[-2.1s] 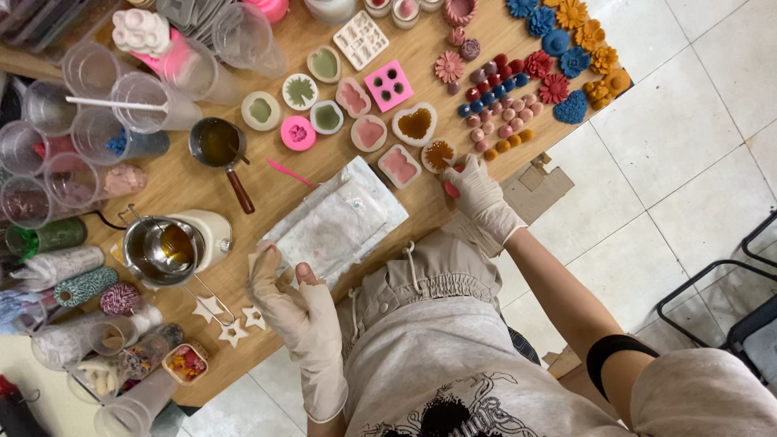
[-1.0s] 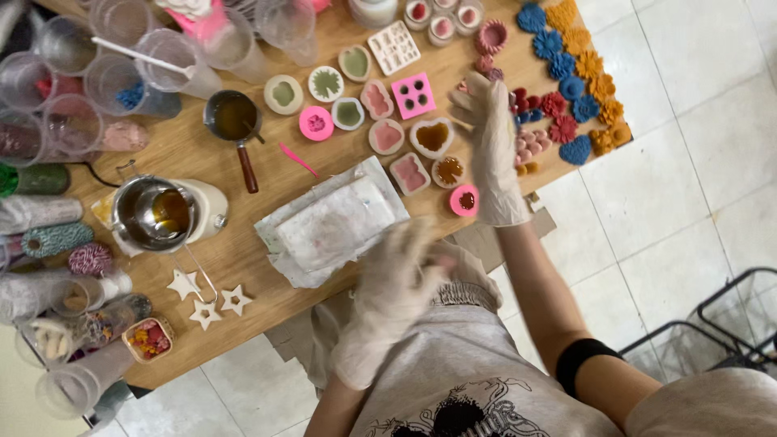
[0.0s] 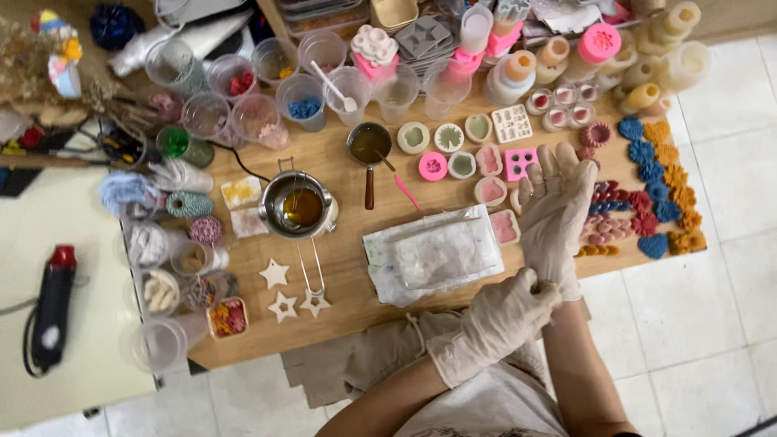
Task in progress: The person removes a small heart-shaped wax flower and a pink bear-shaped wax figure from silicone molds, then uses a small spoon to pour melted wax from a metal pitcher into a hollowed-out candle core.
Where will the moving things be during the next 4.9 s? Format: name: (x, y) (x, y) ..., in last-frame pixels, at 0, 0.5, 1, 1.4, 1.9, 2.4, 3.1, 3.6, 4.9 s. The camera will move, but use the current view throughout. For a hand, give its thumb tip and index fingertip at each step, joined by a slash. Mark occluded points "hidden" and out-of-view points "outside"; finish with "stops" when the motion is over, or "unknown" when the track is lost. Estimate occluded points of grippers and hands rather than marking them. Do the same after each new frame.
cream silicone mold: (490, 191) (490, 191) (490, 191) (490, 191) (490, 191) (490, 191) (484, 184) (514, 188) (484, 357)
pink wax figure: (490, 191) (490, 191) (490, 191) (490, 191) (490, 191) (490, 191) (485, 184) (516, 188) (487, 357)
left hand: (554, 310)/(547, 292) (546, 329)/(543, 327) (492, 315)/(482, 307) (509, 317)/(500, 304) (516, 309)/(505, 286) (512, 310)/(501, 295) (499, 348)/(489, 331) (479, 322)/(454, 294) (471, 335)/(459, 299)
right hand: (600, 174)/(564, 144) (606, 183)/(583, 163) (511, 172)/(517, 157) (477, 179)/(478, 147) (475, 174)/(476, 150) (479, 210)/(478, 180) (474, 193)/(490, 169) (500, 173)/(524, 166) (492, 289)/(468, 266)

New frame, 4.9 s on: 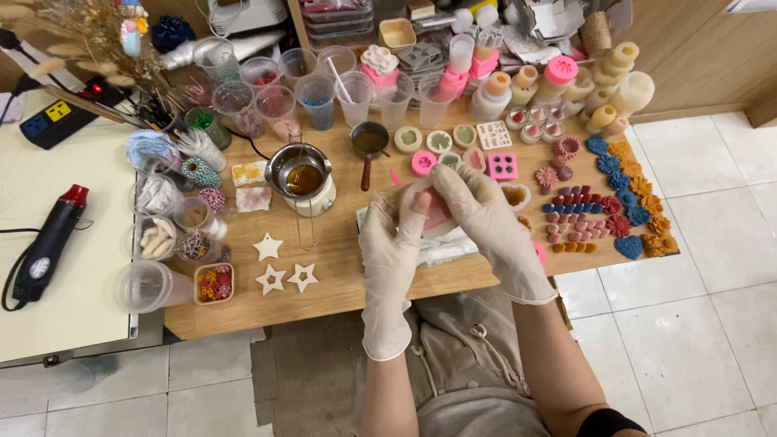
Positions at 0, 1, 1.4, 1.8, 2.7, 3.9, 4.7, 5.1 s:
cream silicone mold: (431, 209) (430, 181) (442, 204) (439, 211) (431, 206) (437, 180) (396, 212) (404, 209)
pink wax figure: (433, 210) (431, 181) (446, 203) (441, 209) (434, 206) hidden (492, 187) (514, 180)
left hand: (423, 198)/(418, 189) (396, 195)/(390, 194) (424, 189)/(428, 194) (413, 189)/(422, 212) (402, 187)/(419, 199) (447, 196)/(418, 188) (369, 198)/(373, 198) (398, 196)/(389, 187)
right hand: (443, 173)/(429, 175) (460, 174)/(450, 174) (459, 177)/(447, 179) (459, 178)/(450, 175) (451, 167)/(441, 169) (471, 172)/(436, 174) (532, 177)/(478, 151) (567, 195)/(501, 152)

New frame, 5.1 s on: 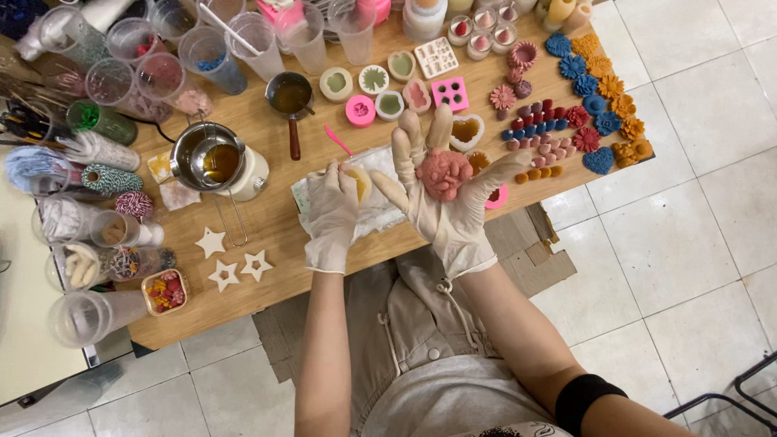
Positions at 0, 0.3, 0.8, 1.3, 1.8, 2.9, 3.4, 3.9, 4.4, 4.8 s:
pink wax figure: (444, 174) (445, 172) (417, 194) (339, 204) (332, 199) (544, 115) (545, 111) (542, 116) (554, 109) (554, 109)
left hand: (345, 170)/(335, 159) (336, 174)/(311, 156) (419, 213)/(392, 167) (349, 221)/(338, 182) (317, 217)/(346, 181) (542, 123)/(539, 114) (542, 118)/(534, 109) (540, 124)/(533, 117) (549, 88)/(538, 80) (450, 87)/(446, 77)
right hand: (526, 163)/(443, 116) (538, 160)/(425, 93) (499, 198)/(416, 106) (467, 205)/(388, 144) (483, 252)/(422, 230) (596, 245)/(562, 235) (651, 258)/(612, 249) (650, 240)/(608, 236) (646, 230)/(606, 224) (597, 181)/(588, 176)

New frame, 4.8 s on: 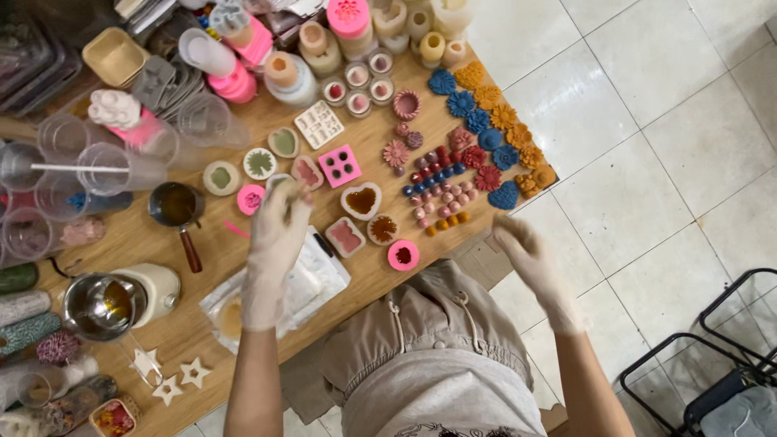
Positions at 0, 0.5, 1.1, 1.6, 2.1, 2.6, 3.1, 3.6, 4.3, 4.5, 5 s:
left hand: (307, 197)/(302, 182) (275, 289)/(274, 277) (283, 278)/(281, 265) (288, 272)/(283, 259) (287, 269)/(281, 256) (288, 268)/(281, 254) (342, 243)/(347, 225) (400, 176)/(400, 176) (410, 172)/(408, 174) (409, 177)/(409, 176) (416, 197)/(405, 189)
right hand: (498, 233)/(494, 218) (456, 162)/(455, 148) (450, 153)/(453, 147) (442, 157)/(451, 151) (439, 157)/(441, 148) (434, 161)/(438, 151) (448, 149)/(447, 139) (451, 153)/(443, 146) (449, 149)/(436, 143) (437, 154)/(418, 155) (442, 162)/(434, 154)

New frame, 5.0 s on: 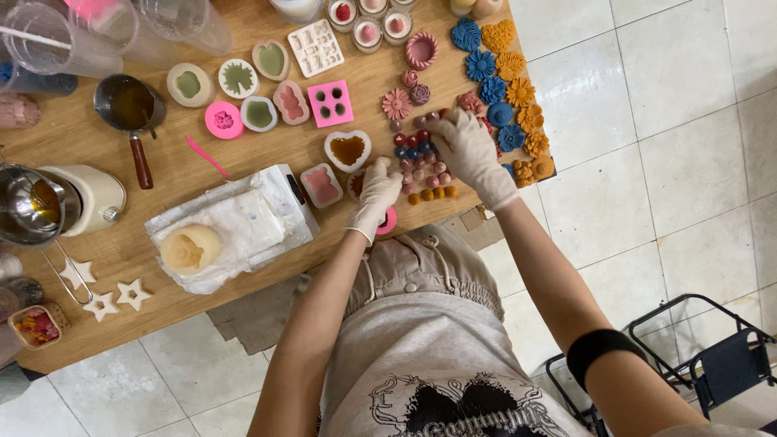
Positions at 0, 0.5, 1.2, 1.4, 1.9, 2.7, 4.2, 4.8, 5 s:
left hand: (397, 169)/(389, 158) (404, 173)/(404, 164) (398, 149)/(383, 135) (398, 140)/(387, 129) (400, 138)/(393, 122) (400, 136)/(388, 116) (383, 203)/(384, 190) (373, 206)/(376, 197) (379, 203)/(381, 195)
right hand: (434, 141)/(428, 129) (423, 173)/(432, 161) (432, 124)/(432, 108) (423, 128)/(425, 115) (416, 130)/(416, 116) (464, 125)/(457, 114) (467, 150)/(462, 137) (463, 153)/(461, 144) (456, 164)/(459, 153)

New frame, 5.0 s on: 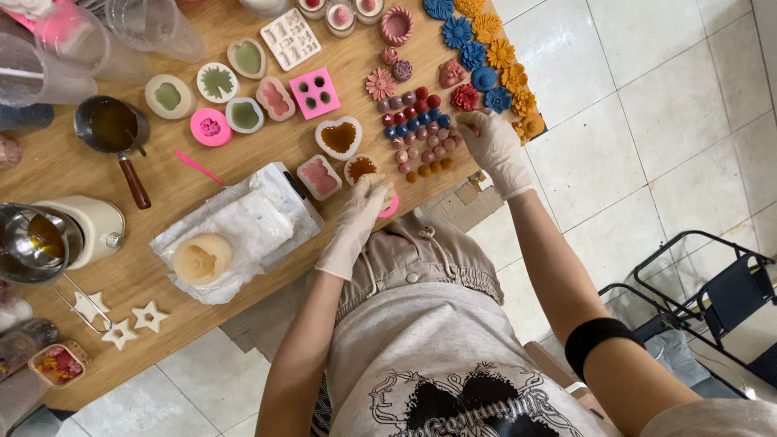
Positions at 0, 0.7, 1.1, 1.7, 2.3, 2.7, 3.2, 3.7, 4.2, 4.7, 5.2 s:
left hand: (388, 182)/(387, 175) (395, 150)/(397, 160) (390, 152)/(394, 159) (389, 157)/(393, 164) stops
right hand: (459, 131)/(459, 120) (415, 162)/(419, 147) (447, 142)/(455, 131) (425, 149)/(431, 137) (418, 148)/(429, 142) (439, 134)/(446, 131) (439, 143)/(439, 134) (458, 136)/(450, 126) (454, 139)/(454, 115) (453, 133)/(447, 108) (433, 166)/(434, 155)

